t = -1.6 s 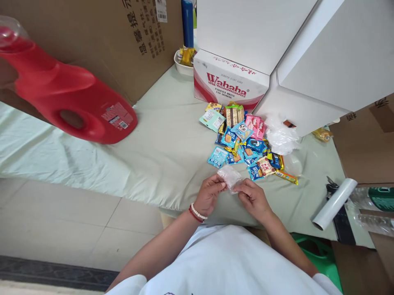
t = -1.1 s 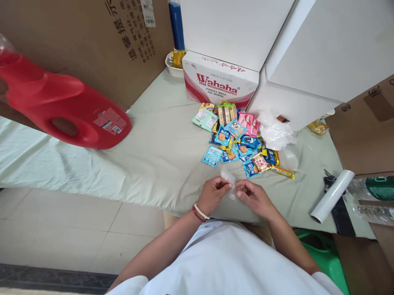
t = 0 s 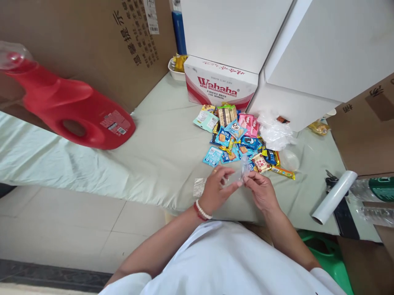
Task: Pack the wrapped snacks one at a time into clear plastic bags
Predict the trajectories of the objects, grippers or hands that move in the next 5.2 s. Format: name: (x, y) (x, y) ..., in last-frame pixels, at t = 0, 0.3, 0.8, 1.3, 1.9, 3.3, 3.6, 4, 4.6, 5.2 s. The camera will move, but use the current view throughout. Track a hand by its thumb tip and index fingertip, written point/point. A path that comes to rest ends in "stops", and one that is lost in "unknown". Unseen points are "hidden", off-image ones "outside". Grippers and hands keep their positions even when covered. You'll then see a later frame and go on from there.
clear plastic bag: (238, 174) (250, 170) (240, 183) (235, 179) (244, 180) (220, 193) (230, 188) (226, 182) (215, 181) (215, 181)
light blue snack packet: (235, 129) (235, 129) (235, 129) (235, 129) (235, 129) (235, 129) (235, 129) (235, 129) (241, 126) (220, 183)
left hand: (237, 181)/(234, 176) (238, 172)/(233, 176) (215, 160)/(211, 166) (210, 160)/(203, 157) (225, 176)/(222, 183) (177, 194)/(171, 188) (200, 196)/(207, 196) (207, 185)/(207, 170) (202, 192)/(200, 172) (194, 193)/(190, 172)
right hand: (243, 178)/(244, 179) (252, 176)/(252, 179) (256, 168)/(257, 172) (253, 168)/(253, 172) (257, 164)/(251, 166) (248, 192)/(247, 197) (251, 181)/(253, 173) (254, 176)/(253, 180) (242, 134)/(246, 129) (227, 194)/(223, 187)

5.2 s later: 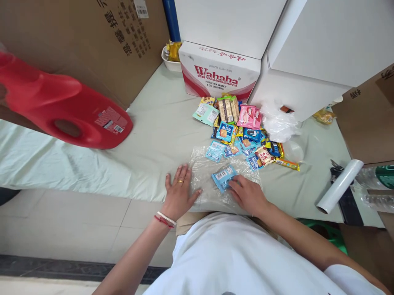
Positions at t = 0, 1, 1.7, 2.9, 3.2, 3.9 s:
clear plastic bag: (220, 180) (226, 190) (227, 175) (222, 172) (226, 172) (216, 172)
light blue snack packet: (225, 178) (224, 178) (224, 178) (221, 171) (225, 171) (215, 171)
left hand: (199, 188)/(194, 168) (194, 202)/(210, 190) (202, 173)/(194, 164) (207, 167)/(207, 170) (224, 176)/(229, 175) (208, 174)/(213, 170)
right hand: (232, 189)/(227, 181) (253, 217)/(243, 206) (241, 159)/(234, 146) (211, 193)/(205, 181) (233, 180)/(231, 179) (219, 166)/(214, 166)

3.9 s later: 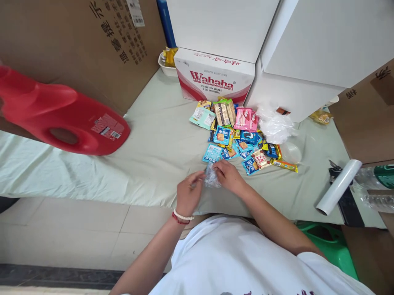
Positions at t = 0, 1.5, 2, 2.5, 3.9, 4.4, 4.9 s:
clear plastic bag: (212, 176) hidden (314, 117) stops
light blue snack packet: (212, 175) hidden (314, 117) stops
clear plastic bag: hidden hidden hidden (265, 113) (227, 179) (226, 177) (229, 174)

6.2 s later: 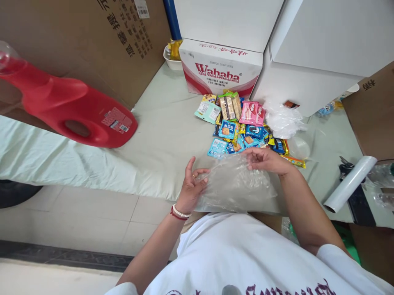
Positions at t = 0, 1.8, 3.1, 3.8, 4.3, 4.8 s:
clear plastic bag: hidden (306, 119) (229, 169) (232, 163) (227, 162) (228, 171)
left hand: (209, 179)/(194, 157) (214, 181)/(216, 184) (215, 169)/(214, 172) (233, 178)/(236, 181) (233, 179)/(232, 181) (197, 177)/(195, 172)
right hand: (249, 169)/(241, 156) (281, 143)/(279, 139) (244, 172)/(248, 174) (247, 165)/(247, 169) (240, 175)/(239, 170) (253, 172)/(254, 175)

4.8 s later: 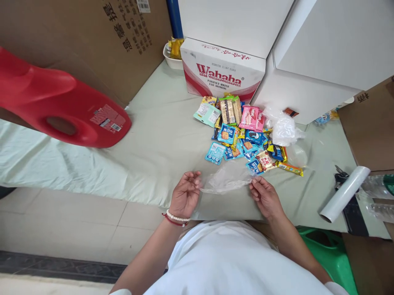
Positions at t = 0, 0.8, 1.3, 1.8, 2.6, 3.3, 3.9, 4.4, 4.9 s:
clear plastic bag: (227, 179) (225, 176) (216, 168) (222, 180) (229, 177) (234, 175) (231, 167) (217, 176) (217, 180)
left hand: (194, 185)/(191, 178) (213, 175)/(217, 176) (209, 175)/(208, 170) unknown
right hand: (252, 181)/(253, 183) (239, 185)/(240, 178) (227, 181)/(232, 170) (240, 177)/(240, 182) (253, 179)/(255, 187) (270, 168)/(272, 175) (282, 153)/(284, 159) (255, 173)/(248, 170) (241, 172)/(244, 177)

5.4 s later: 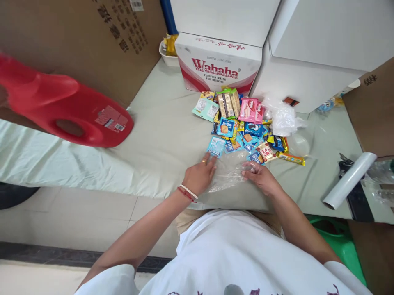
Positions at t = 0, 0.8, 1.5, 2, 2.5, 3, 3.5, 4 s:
clear plastic bag: (228, 172) (230, 178) (215, 176) (215, 176) (215, 176) (215, 176) (215, 176) (219, 178)
pink snack packet: (251, 110) (251, 110) (250, 109) (225, 158) (218, 181) (225, 181) (221, 177) (223, 178)
left hand: (215, 168)/(217, 159) (208, 168)/(208, 155) (208, 171)/(207, 156) (209, 175)/(206, 159) (206, 188)/(201, 169) (205, 193)/(199, 169) (198, 198)/(209, 188) (198, 196)/(205, 197)
right hand: (241, 172)/(241, 168) (253, 191)/(250, 185) (247, 112)/(263, 106) (233, 159)/(232, 150) (222, 188)/(218, 167) (229, 191)/(221, 172) (228, 199)/(223, 175) (246, 188)/(245, 191)

